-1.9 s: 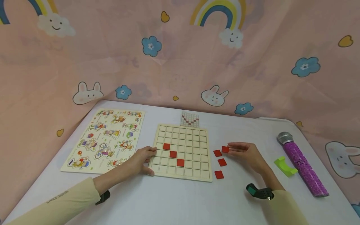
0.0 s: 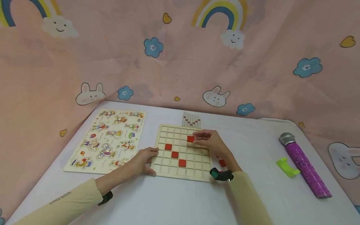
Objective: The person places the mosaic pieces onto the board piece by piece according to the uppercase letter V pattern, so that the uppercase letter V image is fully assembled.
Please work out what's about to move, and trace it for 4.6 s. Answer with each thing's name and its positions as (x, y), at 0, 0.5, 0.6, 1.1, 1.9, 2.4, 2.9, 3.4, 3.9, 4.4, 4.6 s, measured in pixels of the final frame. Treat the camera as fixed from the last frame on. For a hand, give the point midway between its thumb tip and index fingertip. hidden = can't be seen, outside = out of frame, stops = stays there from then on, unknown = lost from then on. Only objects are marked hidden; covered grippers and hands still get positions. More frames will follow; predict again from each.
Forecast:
red square mosaic tile: (191, 139) (181, 138) (179, 138) (168, 139) (164, 140) stops
right hand: (198, 138) (189, 136) (187, 137) (176, 138) (171, 138) (170, 138) (170, 137) (170, 137) (178, 136) (201, 136) (210, 137)

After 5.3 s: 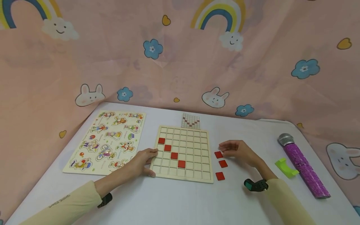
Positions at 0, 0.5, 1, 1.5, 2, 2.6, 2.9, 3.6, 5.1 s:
red square mosaic tile: (219, 154) (219, 154) (218, 153) (220, 151) (219, 150) (214, 156) (211, 157) (200, 156) (193, 158)
right hand: (225, 149) (225, 151) (224, 151) (226, 149) (227, 148) (222, 154) (219, 155) (207, 154) (200, 156)

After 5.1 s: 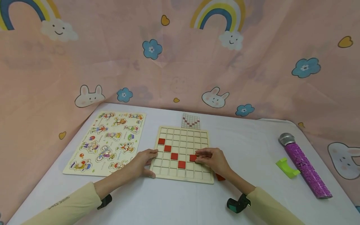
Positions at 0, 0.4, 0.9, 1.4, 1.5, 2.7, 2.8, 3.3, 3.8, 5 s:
red square mosaic tile: (223, 164) (223, 164) (223, 164) (223, 164) (223, 164) (223, 164) (223, 164) (224, 160) (224, 158) (212, 150)
right hand: (200, 156) (200, 156) (198, 156) (204, 154) (206, 154) (229, 160) (229, 161) (230, 159) (230, 155) (220, 149)

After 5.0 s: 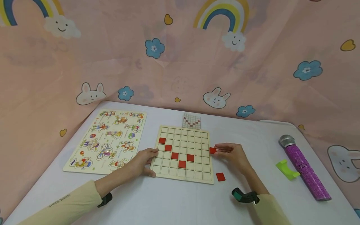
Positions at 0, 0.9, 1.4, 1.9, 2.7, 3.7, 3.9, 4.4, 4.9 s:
red square mosaic tile: (213, 151) (201, 150) (200, 151) stops
red square mosaic tile: (220, 177) (220, 177) (220, 177) (220, 177) (220, 177) (220, 177) (220, 177) (223, 169) (220, 156)
right hand: (220, 149) (208, 148) (206, 151) (206, 149) (212, 149) (228, 174) (227, 175) (229, 167) (228, 155)

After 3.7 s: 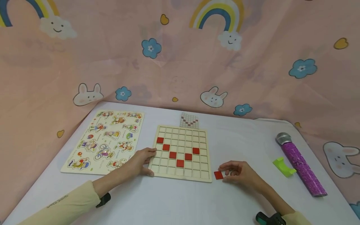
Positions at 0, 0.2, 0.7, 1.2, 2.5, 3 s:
red square mosaic tile: (218, 175) (218, 175) (220, 167) (218, 155) (211, 145) (205, 145)
right hand: (226, 172) (225, 173) (227, 165) (225, 153) (217, 143) (212, 142)

